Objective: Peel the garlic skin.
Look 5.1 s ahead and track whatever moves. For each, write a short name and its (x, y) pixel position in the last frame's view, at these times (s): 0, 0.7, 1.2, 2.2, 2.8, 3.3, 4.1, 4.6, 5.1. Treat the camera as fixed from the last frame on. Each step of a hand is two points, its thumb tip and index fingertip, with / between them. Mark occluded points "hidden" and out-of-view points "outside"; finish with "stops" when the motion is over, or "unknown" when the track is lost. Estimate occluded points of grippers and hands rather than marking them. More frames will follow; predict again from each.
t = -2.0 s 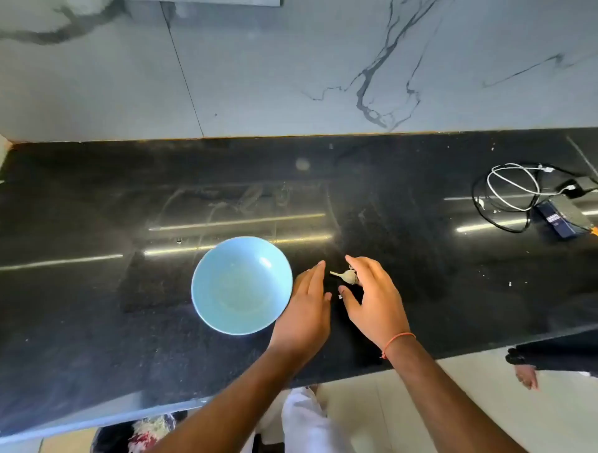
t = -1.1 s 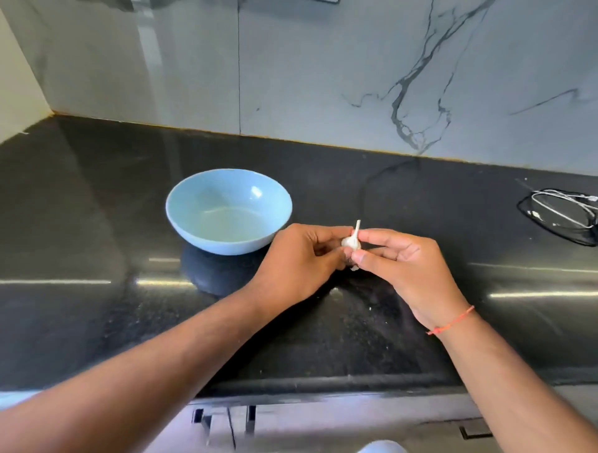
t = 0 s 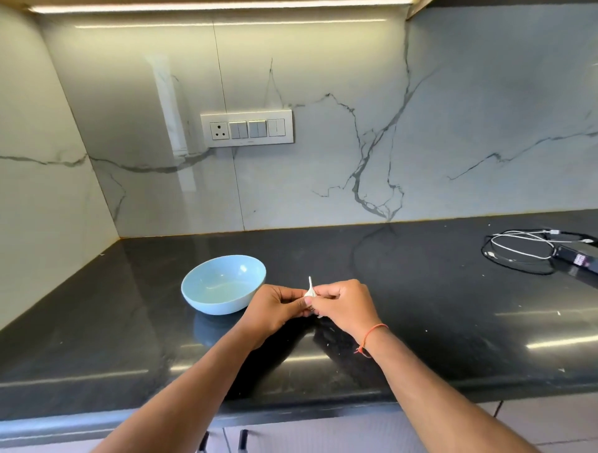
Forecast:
small garlic bulb: (310, 294) (300, 284) (309, 292) (311, 301) (330, 295) (314, 294) (307, 290) stops
left hand: (310, 300)/(315, 297) (300, 287)/(304, 285) (311, 294)/(315, 290) (306, 294)/(314, 294) (311, 303)/(315, 304) (312, 295)/(316, 285) (305, 295)/(309, 287) (302, 289)/(304, 284) (305, 290)/(309, 280)
right hand: (307, 299)/(307, 291) (321, 308)/(314, 300) (319, 284)/(312, 288) (314, 288)/(309, 293) (336, 283)/(334, 292) (318, 291)/(314, 290) (314, 293)/(303, 288) (322, 306)/(316, 306) (318, 295)/(314, 288)

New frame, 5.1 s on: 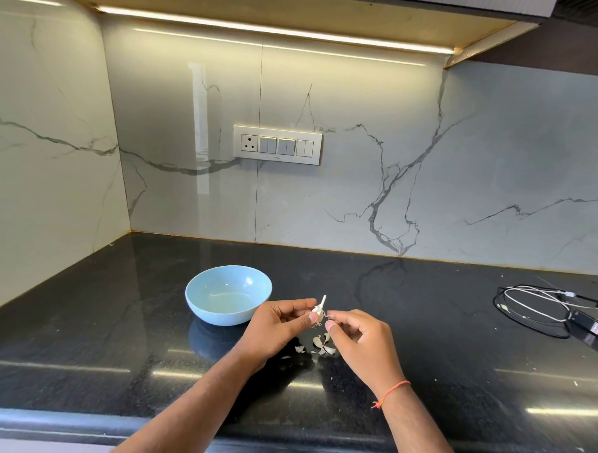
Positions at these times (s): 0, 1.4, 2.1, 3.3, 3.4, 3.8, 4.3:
left hand: (316, 316)/(320, 305) (316, 318)/(320, 315) (309, 312)/(317, 309) (318, 323)/(326, 320) (318, 323)/(326, 319) (316, 317)/(320, 309) (318, 318)/(321, 312)
right hand: (328, 323)/(324, 315) (322, 331)/(321, 326) (326, 337)/(326, 337) (325, 310)/(323, 324) (329, 307)/(326, 321) (331, 322)/(342, 343) (334, 312)/(333, 325)

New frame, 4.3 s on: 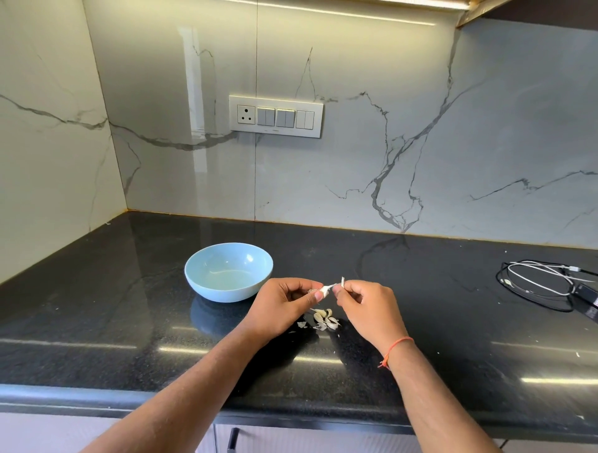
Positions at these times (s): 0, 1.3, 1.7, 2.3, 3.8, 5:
garlic clove: hidden hidden hidden hidden (331, 305) (315, 302)
dry garlic stem: (342, 282) (315, 275) stops
left hand: (320, 293)/(323, 288) (318, 294)/(326, 290) (312, 286)/(319, 285) (320, 298)/(329, 291) (314, 310)/(320, 293) (313, 310)/(312, 310)
right hand: (337, 287)/(336, 301) (326, 297)/(323, 294) (330, 313)/(326, 313) (328, 298)/(326, 298) (334, 309)/(329, 302) (324, 310)/(323, 313)

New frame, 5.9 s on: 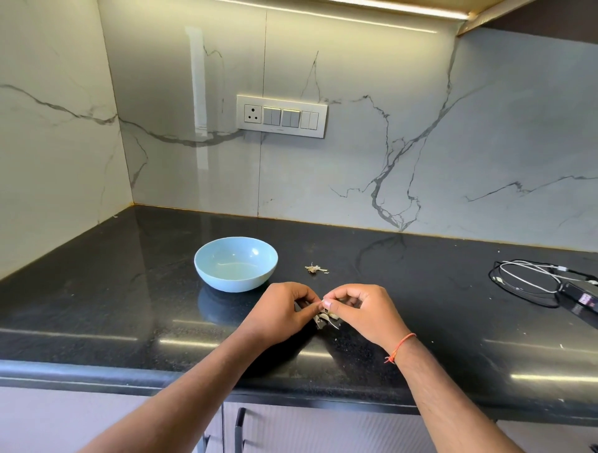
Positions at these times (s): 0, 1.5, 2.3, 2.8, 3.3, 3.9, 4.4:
left hand: (323, 305)/(320, 310) (319, 299)/(318, 302) (319, 299)/(319, 298) (314, 297)/(319, 304) (315, 295)/(320, 305) (318, 295)/(322, 292) (313, 294)/(319, 302)
right hand: (327, 303)/(326, 303) (329, 299)/(327, 295) (326, 302)/(324, 303) (326, 302)/(324, 302) (327, 300)/(323, 300) (325, 296)/(326, 291) (323, 299)/(319, 299)

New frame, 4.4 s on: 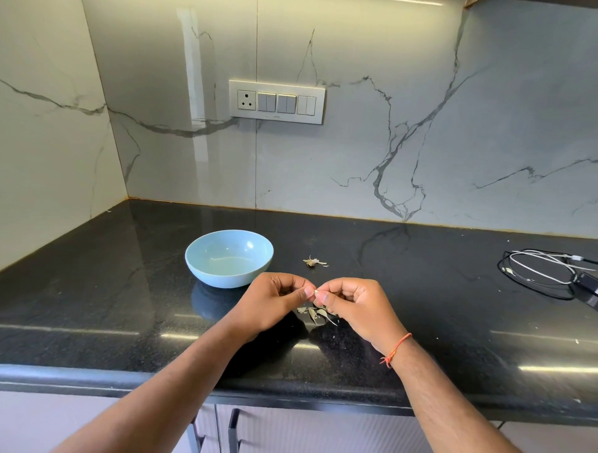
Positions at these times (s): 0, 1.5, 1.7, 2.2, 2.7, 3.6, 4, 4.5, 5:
garlic clove: (316, 292) (317, 290) (319, 288) (334, 276) (338, 273) (324, 285) (321, 290) (335, 277) (333, 276)
left hand: (309, 289)/(316, 297) (312, 285)/(315, 295) (312, 286)/(314, 294) (322, 265)/(322, 269) (305, 259)/(318, 250) (315, 287)/(316, 284) (317, 287)/(318, 294) (309, 254)/(311, 253) (329, 270)/(333, 282)
right hand: (320, 295)/(316, 295) (323, 290)/(318, 292) (327, 287)/(323, 292) (339, 281)/(336, 278) (344, 277)/(341, 275) (329, 291)/(328, 286) (327, 294)/(323, 288) (339, 281)/(338, 276) (337, 282)/(336, 277)

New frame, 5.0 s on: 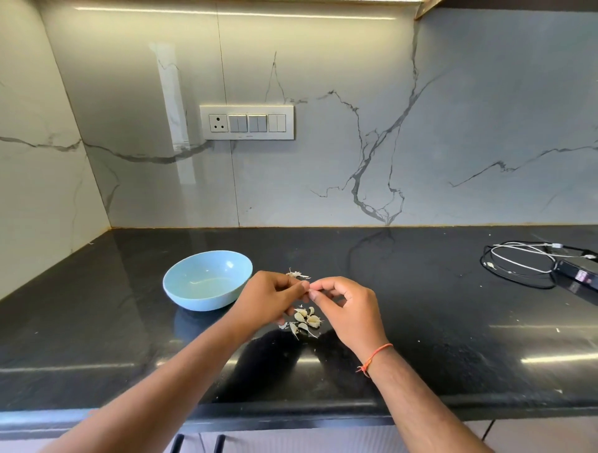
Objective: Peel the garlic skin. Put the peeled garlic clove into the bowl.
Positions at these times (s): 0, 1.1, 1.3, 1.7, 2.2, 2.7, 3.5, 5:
garlic clove: (309, 289) (304, 294) (304, 295) (302, 297) (307, 298) (306, 288) (218, 281) (220, 309)
left hand: (305, 282)/(309, 294) (297, 296)/(302, 302) (297, 298)/(301, 301) (295, 289)/(296, 296) (286, 264)/(294, 263) (302, 290)/(307, 282) (180, 293)/(186, 294) (302, 324)/(305, 320)
right hand: (314, 294)/(313, 289) (308, 298)/(306, 298) (310, 299)/(308, 300) (306, 303)/(307, 304) (312, 300)/(312, 303) (313, 290)/(310, 292) (220, 281)/(217, 283) (308, 322)/(308, 324)

